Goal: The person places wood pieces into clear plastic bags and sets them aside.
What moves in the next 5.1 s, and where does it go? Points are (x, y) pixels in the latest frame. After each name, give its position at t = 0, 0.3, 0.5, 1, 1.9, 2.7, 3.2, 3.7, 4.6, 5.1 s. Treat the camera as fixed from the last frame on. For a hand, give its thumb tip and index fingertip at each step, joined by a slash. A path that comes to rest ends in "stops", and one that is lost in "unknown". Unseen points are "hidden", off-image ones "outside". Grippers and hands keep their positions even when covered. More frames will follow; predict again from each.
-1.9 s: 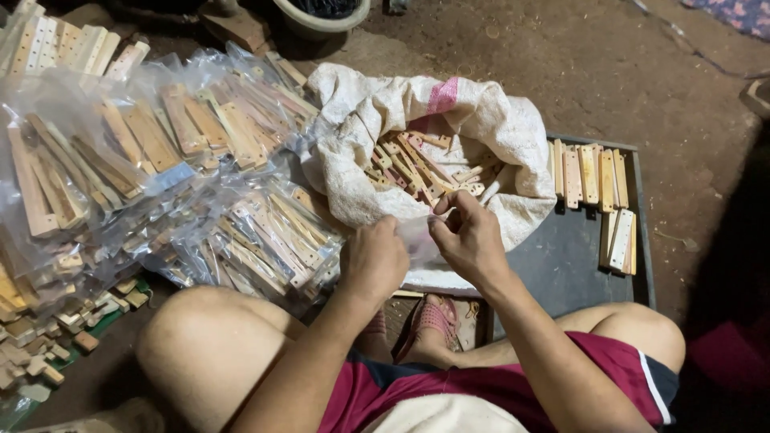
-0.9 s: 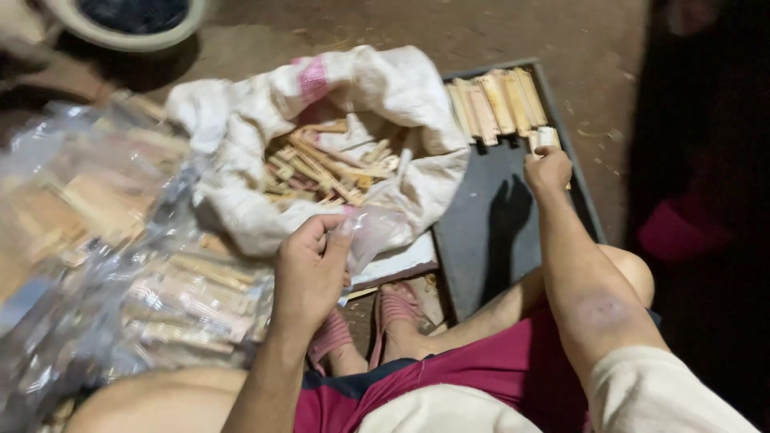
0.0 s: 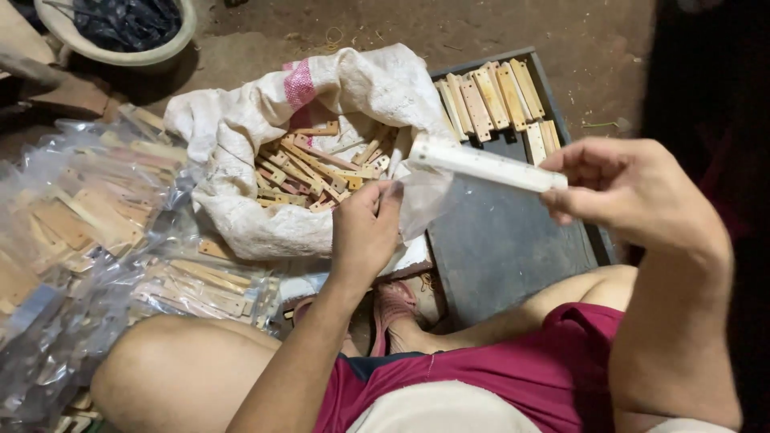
clear plastic bag: (421, 198) (439, 214) (438, 213) (447, 205) (449, 204) (427, 220) (372, 234) (308, 284) (267, 273) (301, 262)
whitish wood slat with holes: (487, 165) (459, 204) (436, 210) hidden hidden hidden hidden hidden hidden hidden
pale wood slat with holes: (535, 143) (535, 143) (535, 143) (532, 142) (553, 136) (428, 221) (368, 232) hidden hidden hidden
thin wood stick with holes: hidden hidden hidden hidden hidden hidden hidden hidden (358, 152) (344, 245)
left hand: (397, 192)/(401, 189) (422, 200)/(428, 195) (425, 195)/(438, 194) (421, 190)/(431, 190) (424, 194)/(430, 187) (422, 195)/(432, 187) (350, 256)/(363, 232) (299, 292)/(300, 273) (241, 267)/(249, 251) (280, 253)/(280, 235)
right hand: (546, 200)/(539, 176) (501, 226)/(496, 197) (448, 215)/(457, 197) (527, 168)/(544, 161) (625, 144)/(613, 150) (433, 208)/(445, 206) (392, 229)/(378, 197) (302, 275)/(280, 273) (354, 167)/(360, 166) (409, 227)/(406, 222)

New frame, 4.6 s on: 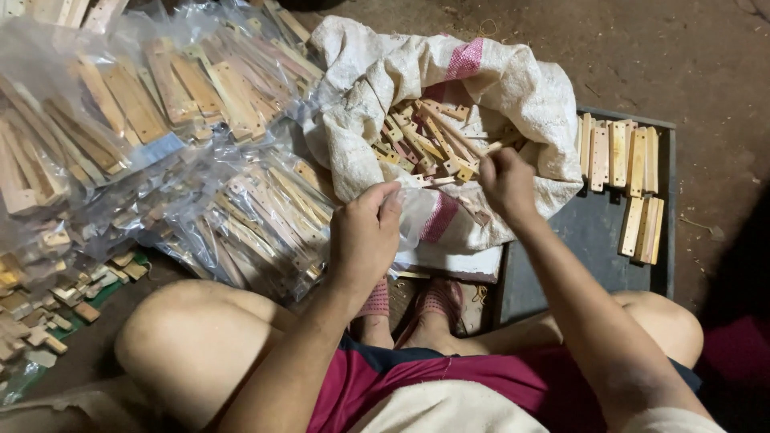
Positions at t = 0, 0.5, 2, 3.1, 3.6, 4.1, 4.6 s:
clear plastic bag: (411, 214) (426, 220) (439, 224) (418, 215) (407, 236) (407, 221) (420, 222)
thin wood stick with holes: (491, 150) (501, 222) hidden hidden hidden hidden hidden
thin wood stick with holes: hidden hidden hidden (462, 128) (498, 197) (458, 209) hidden
left hand: (396, 198)/(402, 187) (417, 203)/(417, 188) (437, 222)/(442, 209) (404, 204)/(407, 201) (398, 204)/(401, 206) (404, 200)/(407, 198) (414, 201)/(422, 199)
right hand: (482, 162)/(483, 163) (587, 232)/(575, 227) (429, 232)/(432, 220) (480, 152)/(493, 140) (566, 210)/(560, 173) (507, 226)/(500, 193) (419, 222)/(424, 214)

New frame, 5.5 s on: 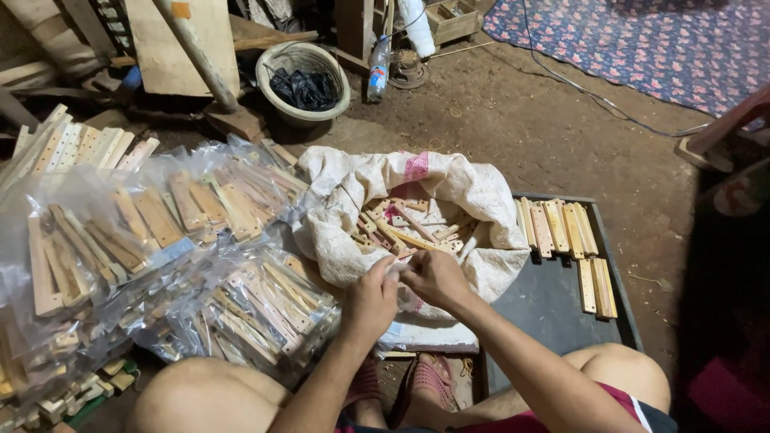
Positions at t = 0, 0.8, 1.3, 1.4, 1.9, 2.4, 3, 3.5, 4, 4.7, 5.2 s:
clear plastic bag: (398, 279) (400, 294) (398, 288) (400, 287) (399, 292) (400, 288) (392, 257) (441, 195) (436, 197) (428, 233) (416, 247)
left hand: (396, 279)/(397, 262) (389, 278)/(394, 273) (390, 279)/(392, 264) (397, 281)/(398, 265) (388, 284)/(382, 271) (386, 282)/(381, 271) (376, 243)/(380, 246) (405, 277)/(374, 257) (407, 284)/(393, 264) (414, 291)/(410, 283) (424, 287)/(406, 264)
right hand: (401, 275)/(409, 280) (392, 281)/(404, 286) (385, 283)/(398, 286) (385, 280)/(400, 289) (402, 275)/(404, 280) (415, 272)/(412, 256) (376, 304)/(386, 260) (407, 238)/(408, 228) (405, 230)/(416, 220) (442, 203)/(437, 200) (421, 215)/(415, 214)

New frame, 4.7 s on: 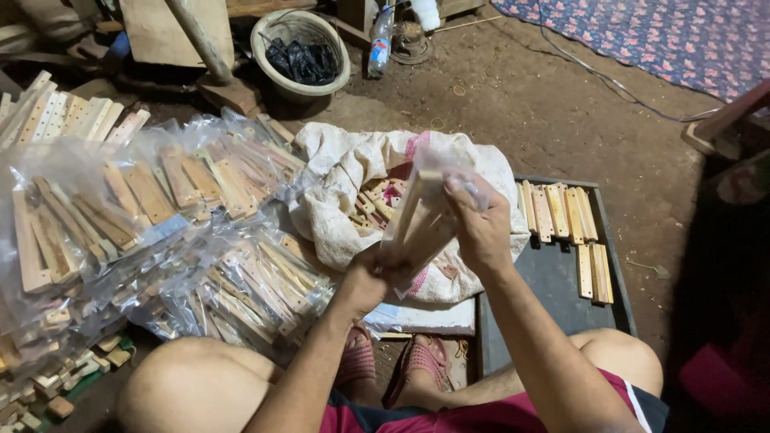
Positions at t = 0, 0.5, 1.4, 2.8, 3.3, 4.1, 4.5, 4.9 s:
clear plastic bag: (427, 216) (415, 230) (393, 266) (377, 264) (354, 258) (398, 278) (407, 286) (406, 286)
left hand: (412, 275)/(408, 267) (422, 271)/(405, 248) (371, 230)/(382, 233) (345, 211)/(362, 205) (300, 208)/(317, 208) (409, 269)/(407, 252) (396, 268)/(404, 257) (383, 254)/(393, 250)
right hand: (442, 185)/(437, 182) (421, 196)/(414, 195) (383, 294)/(388, 275) (374, 327)/(376, 300) (379, 335)/(378, 316) (406, 257)/(403, 254) (410, 268)/(421, 253) (400, 292)/(400, 287)

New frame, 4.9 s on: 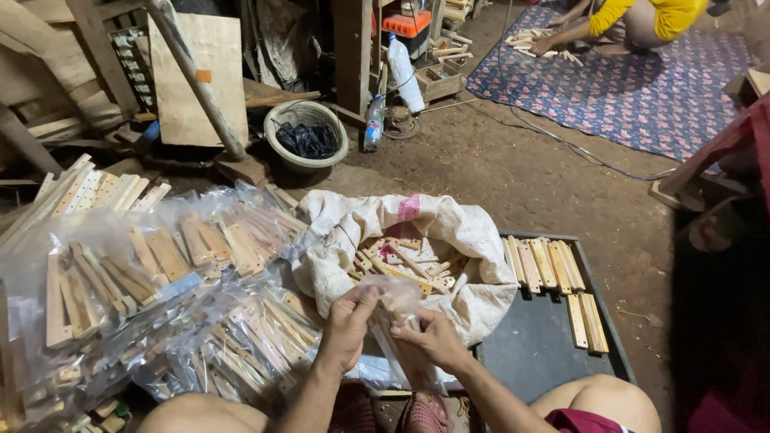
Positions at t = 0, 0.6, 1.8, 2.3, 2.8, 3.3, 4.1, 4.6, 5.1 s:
clear plastic bag: (399, 327) (388, 313) (393, 314) (358, 318) (344, 303) (363, 340) (308, 286) (230, 340) (152, 415)
left hand: (376, 296)/(386, 292) (384, 297)/(391, 294) (376, 299)/(385, 299) (321, 286)/(324, 275) (295, 277)/(293, 261) (381, 323)/(377, 337) (338, 305)/(335, 302) (282, 336)/(266, 343) (209, 414)/(190, 430)
right hand: (395, 333)/(395, 329) (402, 299)/(396, 297) (393, 309)/(396, 265) (373, 373)/(370, 335) (365, 369)/(362, 338) (384, 300)/(381, 309) (344, 359)/(341, 347) (287, 382)/(293, 360) outside/(256, 400)

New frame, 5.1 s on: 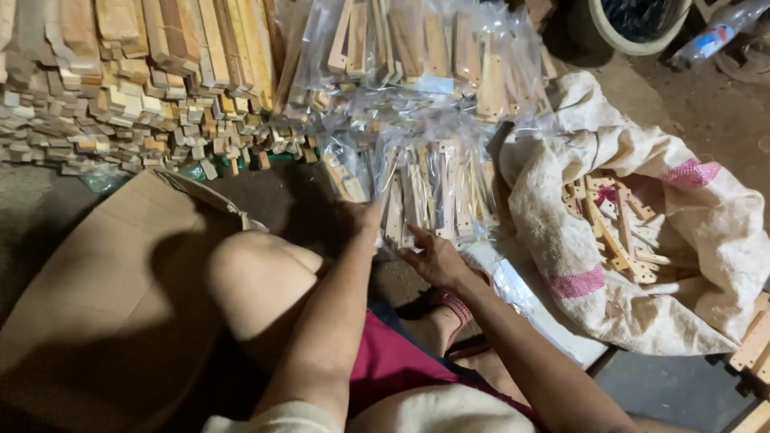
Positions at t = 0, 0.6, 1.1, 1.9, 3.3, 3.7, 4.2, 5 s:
clear plastic bag: (346, 174) outside (282, 3) (334, 45) hidden hidden hidden hidden
white woven sack of wood pieces: (632, 223) (632, 223) (632, 223) (632, 223) (648, 230) (641, 232) stops
left hand: (370, 205)/(350, 203) (325, 47)/(280, 12) (284, 60)/(276, 39) (533, 166)/(564, 187) (554, 235)/(572, 223) (517, 234)/(503, 221) (504, 266)/(479, 268) (521, 272)/(488, 264)
right hand: (401, 254)/(411, 228) (401, 214)/(410, 184) (444, 236)/(451, 212) (526, 230)/(538, 201) (529, 303)/(526, 302) (534, 305)/(534, 301) (525, 307)/(530, 299) (505, 299)/(507, 304)

